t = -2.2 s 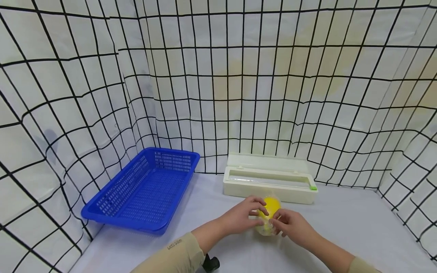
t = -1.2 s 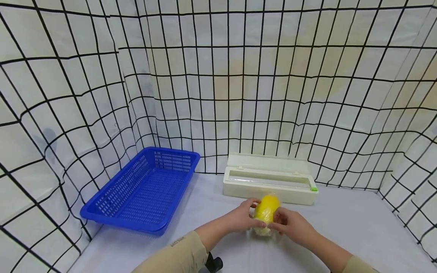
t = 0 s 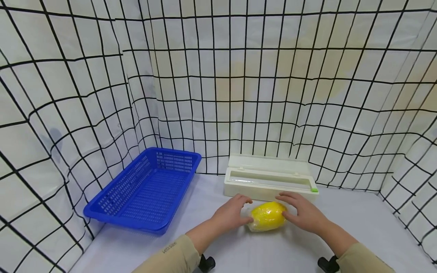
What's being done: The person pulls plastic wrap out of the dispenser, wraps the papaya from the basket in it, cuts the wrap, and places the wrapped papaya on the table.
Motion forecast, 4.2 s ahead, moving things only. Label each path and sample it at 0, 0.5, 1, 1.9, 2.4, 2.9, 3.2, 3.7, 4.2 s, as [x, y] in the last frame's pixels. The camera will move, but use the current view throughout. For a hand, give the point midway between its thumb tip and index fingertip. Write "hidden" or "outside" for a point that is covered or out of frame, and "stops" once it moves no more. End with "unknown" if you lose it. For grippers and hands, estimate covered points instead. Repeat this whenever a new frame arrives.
left hand: [244, 210] [244, 211] [244, 206] [254, 217] [256, 214] [249, 239] [246, 233] [235, 237] [244, 247]
right hand: [270, 205] [269, 210] [268, 210] [270, 219] [268, 222] [262, 219] [258, 216] stops

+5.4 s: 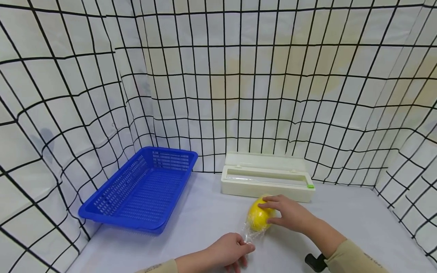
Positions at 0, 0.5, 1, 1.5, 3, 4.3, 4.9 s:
left hand: [241, 250] [228, 233] [231, 225] [243, 231] [250, 222] [257, 215] [256, 212]
right hand: [254, 214] [256, 213] [259, 225] [259, 244] [260, 228] [262, 217] [262, 215]

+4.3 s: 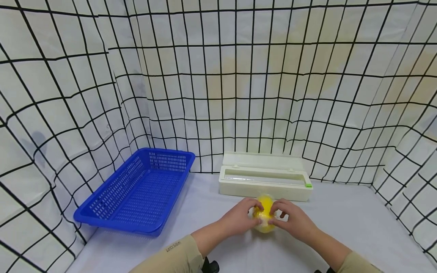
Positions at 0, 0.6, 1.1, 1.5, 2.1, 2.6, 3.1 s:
left hand: [255, 216] [254, 212] [252, 215] [252, 214] [239, 192] [240, 200] [237, 212]
right hand: [260, 217] [260, 215] [262, 215] [261, 212] [260, 213] [265, 207] [267, 211]

